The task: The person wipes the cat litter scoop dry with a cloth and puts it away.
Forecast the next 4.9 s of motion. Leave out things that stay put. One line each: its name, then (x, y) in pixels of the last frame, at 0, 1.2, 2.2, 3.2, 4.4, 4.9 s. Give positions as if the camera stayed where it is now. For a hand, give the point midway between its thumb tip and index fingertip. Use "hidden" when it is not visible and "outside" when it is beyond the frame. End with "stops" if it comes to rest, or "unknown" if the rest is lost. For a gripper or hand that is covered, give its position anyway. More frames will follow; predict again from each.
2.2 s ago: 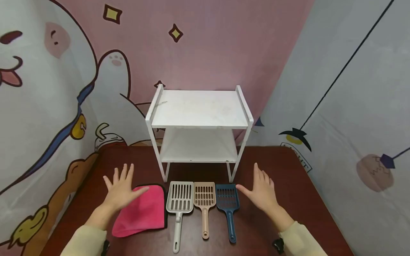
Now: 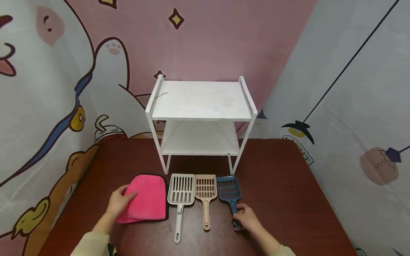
pink cloth with dark backing: (145, 199) (147, 186) (173, 182) (191, 196) (185, 203) (172, 192)
blue litter scoop: (231, 196) (235, 192) (215, 194) (211, 199) stops
left hand: (137, 190) (142, 175) (173, 170) (208, 187) (205, 193) (191, 181)
right hand: (239, 213) (252, 203) (235, 201) (226, 203) (224, 206) (229, 206)

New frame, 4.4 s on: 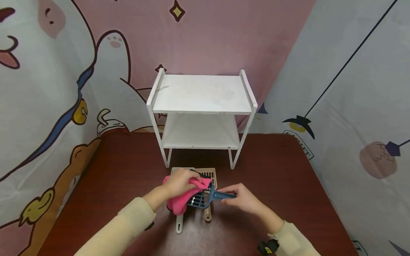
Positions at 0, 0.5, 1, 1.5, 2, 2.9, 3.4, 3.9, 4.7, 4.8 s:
pink cloth with dark backing: (186, 195) (172, 184) (189, 198) (188, 197) (175, 182) (171, 180) (195, 172) (189, 171) (192, 178) (195, 171)
blue litter scoop: (208, 196) (208, 193) (211, 194) (209, 191) (215, 180) stops
left hand: (205, 186) (191, 174) (210, 192) (202, 197) (186, 178) (179, 164) (207, 180) (197, 175) (201, 173) (207, 178)
right hand: (224, 198) (229, 198) (223, 194) (225, 194) (234, 189) (233, 190) (227, 186) (228, 188) (225, 190) (225, 190)

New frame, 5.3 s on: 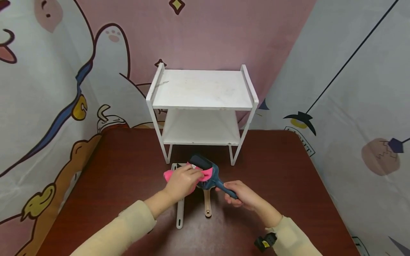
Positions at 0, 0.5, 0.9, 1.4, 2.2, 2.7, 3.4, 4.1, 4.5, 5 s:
pink cloth with dark backing: (194, 169) (179, 170) (194, 169) (181, 174) (160, 169) (155, 170) (149, 169) stops
blue litter scoop: (213, 178) (216, 167) (217, 167) (216, 168) (218, 169) (218, 164) (220, 149) (226, 123) (227, 108) (227, 102)
left hand: (204, 177) (185, 160) (204, 178) (189, 166) (160, 155) (152, 156) (144, 155) stops
right hand: (225, 189) (233, 183) (229, 181) (232, 182) (237, 181) (241, 176) (247, 162) (252, 138) (250, 123) (251, 112)

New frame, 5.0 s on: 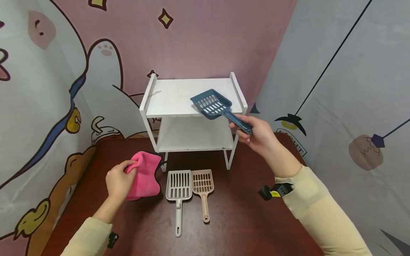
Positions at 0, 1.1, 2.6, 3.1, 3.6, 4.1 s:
blue litter scoop: (218, 108) (222, 101) (222, 91) stops
right hand: (241, 116) (238, 116) (235, 112) (233, 134) (221, 167) (220, 184)

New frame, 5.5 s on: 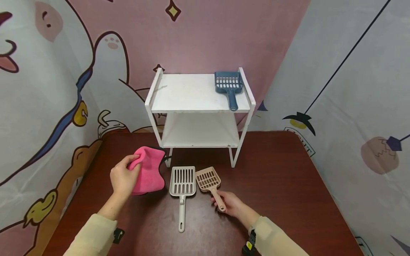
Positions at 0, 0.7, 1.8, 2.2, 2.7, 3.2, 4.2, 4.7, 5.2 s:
pink cloth with dark backing: (149, 171) (148, 169) (176, 178) (191, 179) (189, 181) (183, 175) (176, 182) (170, 183) (158, 176)
beige litter scoop: (210, 185) (212, 183) (206, 180) (208, 182) (206, 184) (204, 180) (199, 188) (198, 186) (202, 182)
left hand: (142, 159) (144, 156) (179, 165) (200, 183) (201, 188) (192, 179) (199, 178) (191, 171) (174, 158)
right hand: (219, 193) (227, 190) (224, 188) (221, 187) (219, 188) (222, 185) (214, 192) (217, 190) (223, 189)

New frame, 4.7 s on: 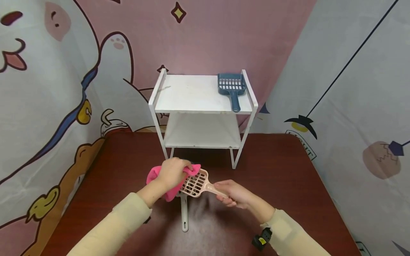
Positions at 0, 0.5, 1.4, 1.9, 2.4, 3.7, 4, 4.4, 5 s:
pink cloth with dark backing: (172, 182) (160, 175) (170, 183) (171, 178) (189, 172) (178, 176) (162, 172) (155, 170) (154, 172)
beige litter scoop: (200, 185) (205, 182) (202, 184) (207, 178) (209, 177) (205, 172) (204, 173) (205, 156) (199, 114)
left hand: (193, 171) (176, 158) (188, 170) (180, 165) (196, 177) (182, 163) (165, 159) (156, 157) (154, 159)
right hand: (218, 191) (224, 190) (220, 189) (225, 188) (222, 185) (223, 189) (225, 184) (229, 167) (218, 128)

